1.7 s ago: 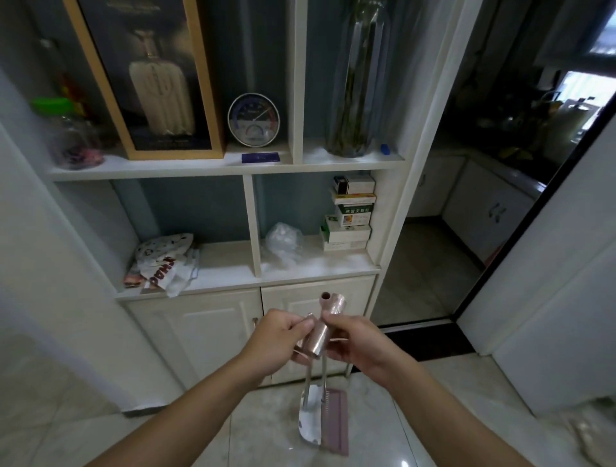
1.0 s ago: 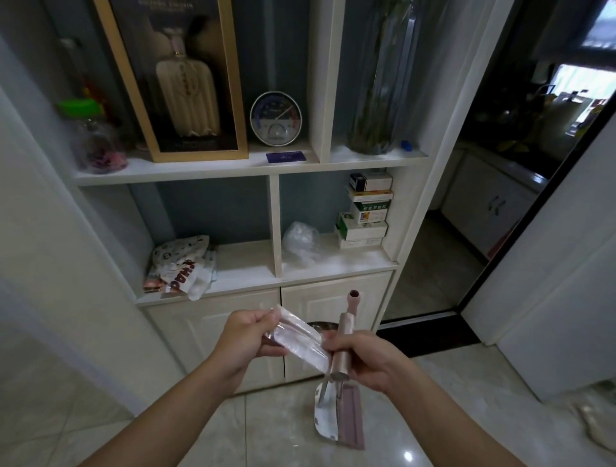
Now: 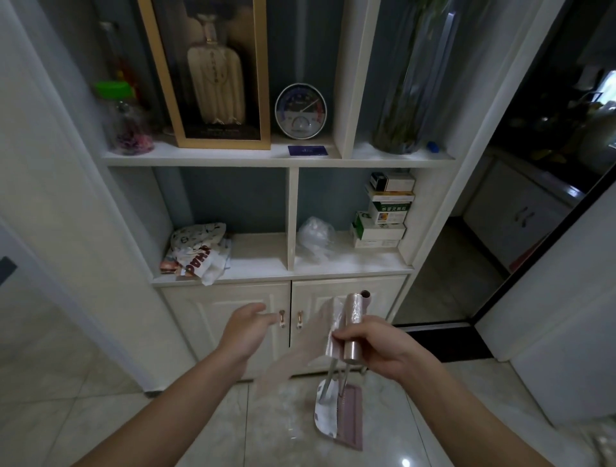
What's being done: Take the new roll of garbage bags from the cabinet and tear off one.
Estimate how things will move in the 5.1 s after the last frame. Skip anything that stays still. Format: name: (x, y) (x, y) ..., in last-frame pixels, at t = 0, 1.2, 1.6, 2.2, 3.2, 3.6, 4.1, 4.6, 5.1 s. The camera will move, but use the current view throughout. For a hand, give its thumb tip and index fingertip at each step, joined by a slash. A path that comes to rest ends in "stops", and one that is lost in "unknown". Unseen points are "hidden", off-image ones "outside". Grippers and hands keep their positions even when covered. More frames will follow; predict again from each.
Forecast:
roll of translucent pinkish garbage bags: (353, 327) (372, 315) (377, 307) (355, 313) (362, 322) (358, 317) (371, 315) (371, 316) (362, 319)
single translucent plastic garbage bag: (300, 350) (292, 310) (279, 308) (309, 335) (303, 358) (312, 368) (323, 365) (320, 367) (321, 381)
left hand: (277, 315)/(271, 307) (242, 306)/(243, 306) (212, 305)/(209, 305) (327, 311)/(301, 284) (295, 334)/(298, 301) (315, 337)/(323, 297) (341, 347)/(335, 342) (342, 325)/(339, 339) (336, 330)/(328, 347)
right hand: (333, 339)/(327, 329) (347, 322)/(349, 317) (353, 312)/(354, 308) (339, 333)/(332, 322) (344, 327)/(338, 321) (340, 327)/(340, 323) (350, 328)/(346, 324) stops

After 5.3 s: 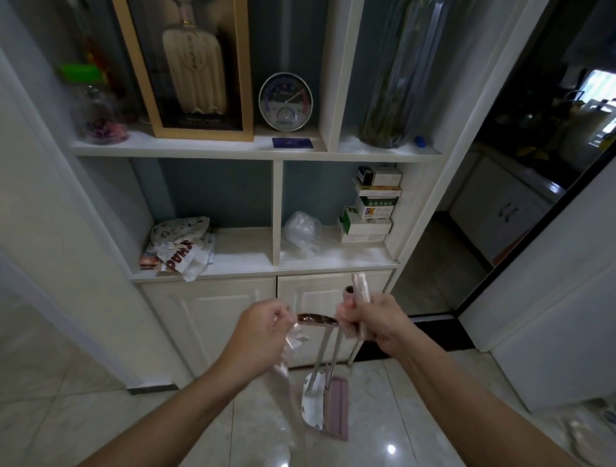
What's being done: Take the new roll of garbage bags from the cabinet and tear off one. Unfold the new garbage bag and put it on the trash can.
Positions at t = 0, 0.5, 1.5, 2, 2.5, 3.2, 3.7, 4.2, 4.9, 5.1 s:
roll of translucent pinkish garbage bags: (363, 305) (344, 294) (333, 250) (330, 240) (331, 243) (331, 243) (331, 243) hidden hidden hidden
single translucent plastic garbage bag: (284, 380) (254, 351) (271, 269) (281, 248) (262, 261) (279, 338) outside hidden hidden hidden
left hand: (294, 311)/(292, 329) (280, 319)/(288, 296) (281, 242)/(279, 243) (283, 228)/(283, 230) (274, 223)/(275, 225) (302, 247)/(301, 236) outside unknown
right hand: (342, 311)/(343, 307) (328, 284)/(326, 291) (325, 244)/(330, 249) (330, 230)/(332, 239) (275, 238)/(272, 241) (281, 386)/(281, 394) outside unknown

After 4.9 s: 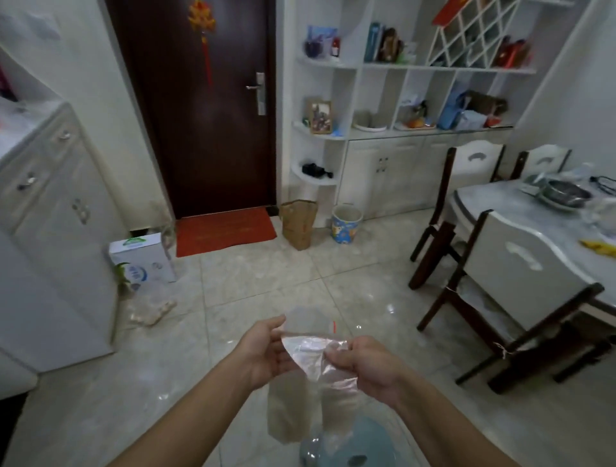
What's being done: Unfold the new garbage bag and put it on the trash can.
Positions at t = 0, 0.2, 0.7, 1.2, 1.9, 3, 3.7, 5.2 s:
single translucent plastic garbage bag: (313, 380) (324, 340) (360, 300) (424, 285) (323, 227) (339, 176) (309, 168) (321, 173)
left hand: (289, 322)/(303, 339) (312, 297)/(324, 323) (366, 281)/(361, 290) (401, 248)/(408, 260) (326, 213)/(324, 214) (332, 169)/(331, 171) (285, 149)/(293, 153) (307, 167)/(311, 167)
right hand: (322, 358)/(320, 366) (320, 310)/(314, 313) (362, 256)/(357, 275) (416, 255)/(414, 243) (322, 212)/(326, 217) (350, 162)/(348, 168) (320, 167)/(321, 171) (326, 154)/(325, 151)

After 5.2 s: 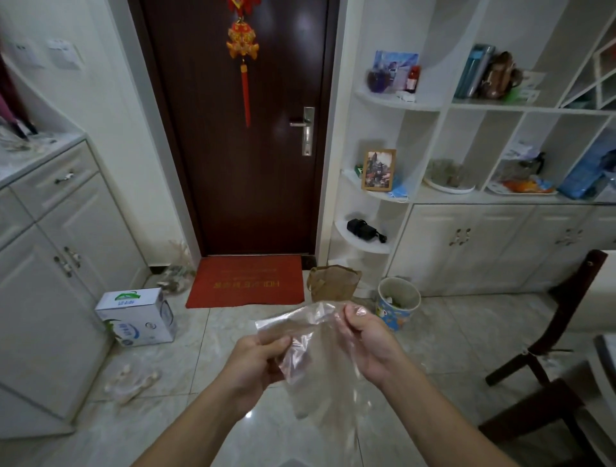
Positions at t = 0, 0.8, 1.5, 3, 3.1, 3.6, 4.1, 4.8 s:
single translucent plastic garbage bag: (318, 361) (306, 356) (318, 369) (293, 364) (295, 376) (315, 388) (354, 377) (341, 383)
left hand: (291, 343)/(300, 342) (263, 306)/(264, 324) (320, 431)/(301, 412) (263, 340)/(262, 341) (241, 344)/(243, 344) (228, 351)/(233, 355) (355, 368)/(344, 387) (334, 384)/(332, 389)
right hand: (342, 308)/(338, 309) (346, 335)/(336, 330) (322, 317)/(316, 318) (360, 332)/(352, 334) (376, 333)/(370, 333) (385, 315)/(373, 321) (349, 303)/(336, 324) (355, 336)/(362, 323)

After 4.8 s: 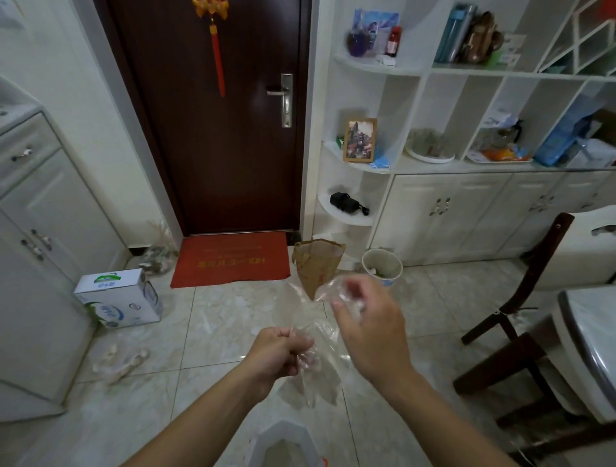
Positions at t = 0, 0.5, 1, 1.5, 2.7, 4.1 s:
single translucent plastic garbage bag: (320, 342) (302, 343) (295, 348) (309, 373) (307, 383) (298, 382)
left hand: (313, 344)/(311, 348) (316, 343)/(308, 355) (235, 339)/(239, 341) (269, 371)/(255, 359) (241, 375)/(240, 381) (246, 441)/(250, 445)
right hand: (332, 296)/(339, 284) (316, 335)/(312, 339) (362, 329)/(356, 327) (356, 315)/(354, 334) (375, 361)/(372, 351) (335, 424)/(334, 432)

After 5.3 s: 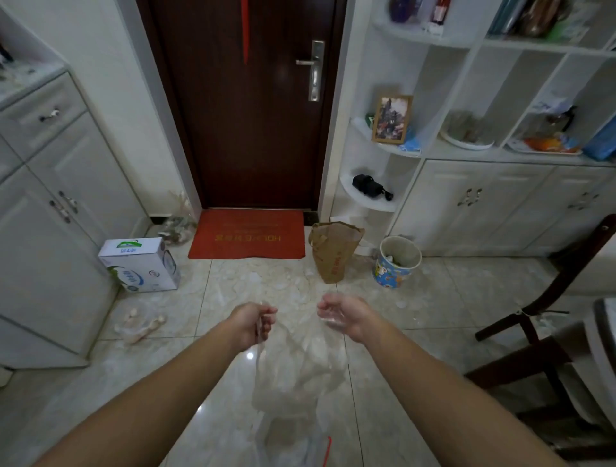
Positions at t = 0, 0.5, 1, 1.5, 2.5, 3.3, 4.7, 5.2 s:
single translucent plastic garbage bag: (296, 361) (314, 237) (295, 283) (301, 357) (293, 395) (292, 393) (295, 452) (288, 441)
left hand: (267, 311)/(275, 314) (284, 184)/(296, 186) (285, 311)/(281, 311) (269, 318)/(280, 325) (245, 327)/(259, 333) (278, 381)/(255, 350) (271, 410)/(281, 431) (280, 420)/(274, 427)
right hand: (323, 301)/(319, 301) (339, 182)/(334, 180) (330, 302)/(329, 304) (344, 334)/(357, 312) (312, 445)/(321, 396) (306, 433)/(284, 396) (290, 460)/(290, 433) (288, 446)/(283, 446)

